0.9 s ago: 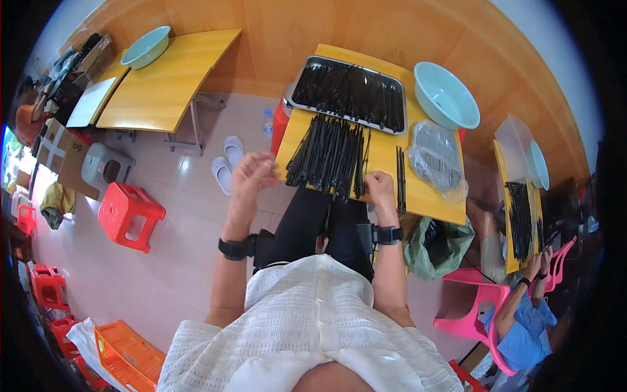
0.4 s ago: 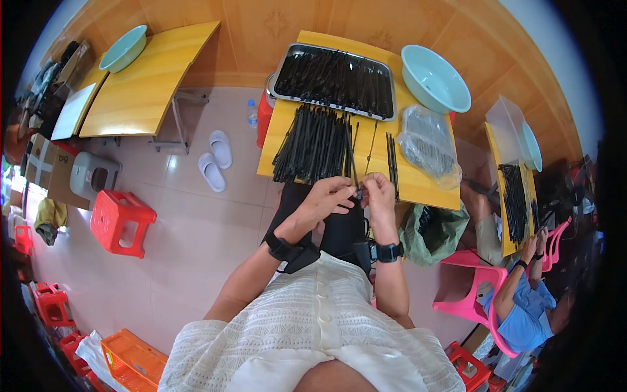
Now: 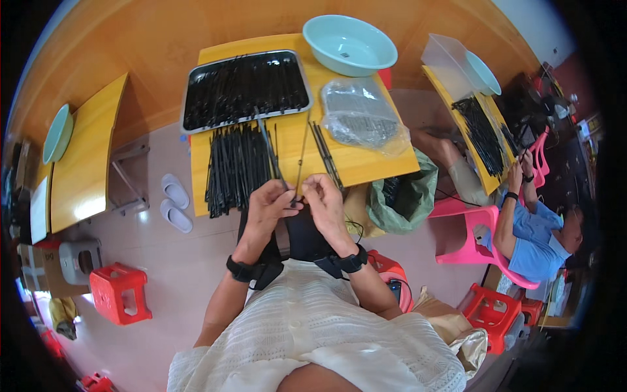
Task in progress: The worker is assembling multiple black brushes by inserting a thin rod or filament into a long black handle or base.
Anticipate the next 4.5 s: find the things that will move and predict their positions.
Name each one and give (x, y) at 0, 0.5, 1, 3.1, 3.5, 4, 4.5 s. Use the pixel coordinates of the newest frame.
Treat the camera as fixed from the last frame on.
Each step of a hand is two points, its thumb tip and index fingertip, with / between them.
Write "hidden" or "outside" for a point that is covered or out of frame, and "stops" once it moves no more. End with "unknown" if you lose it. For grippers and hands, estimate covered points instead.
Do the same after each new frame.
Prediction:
black hinged rib rod: (271, 155) (205, 142) (188, 145) (245, 150) (246, 149) (253, 152) (256, 152)
thin metal wire: hidden hidden hidden (286, 148) (272, 163) (269, 174) (272, 177)
left hand: (292, 192)/(292, 191) (245, 183)/(242, 178) (216, 166)/(215, 160) (271, 200)/(266, 167) (273, 202)/(266, 165) (275, 206)/(268, 169) (277, 210)/(268, 174)
right hand: (311, 184)/(312, 184) (373, 131)/(377, 130) (384, 127)/(390, 128) (286, 165)/(284, 156) (275, 176)/(275, 169) (277, 178)/(273, 172) (277, 181)/(270, 173)

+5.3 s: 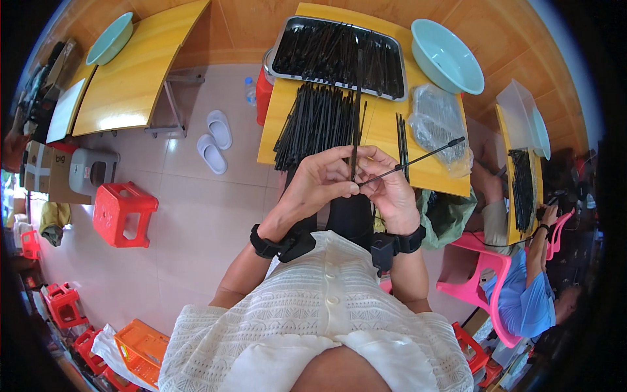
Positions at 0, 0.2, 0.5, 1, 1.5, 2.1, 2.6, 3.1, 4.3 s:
black hinged rib rod: (356, 125) (354, 125) (354, 126) (355, 128) (345, 131) (336, 132) (342, 135) (351, 141) (355, 139)
thin metal wire: (361, 162) (359, 164) (360, 164) (363, 162) (395, 135) (386, 134) (375, 138) (378, 143) hidden
left hand: (356, 189)/(362, 150) (353, 188)/(358, 150) (352, 192)/(355, 153) (353, 194)/(356, 154) (349, 175)/(345, 172) (349, 170)/(347, 172) (351, 173)/(348, 176) (353, 180)/(349, 180) (343, 165)/(337, 159)
right hand: (364, 161)/(358, 152) (363, 161)/(356, 151) (362, 161)/(357, 153) (366, 164)/(363, 156) (364, 163)/(367, 155) (383, 144)/(376, 146) (380, 138)/(379, 128) (374, 141)/(388, 119) (354, 163)/(373, 133)

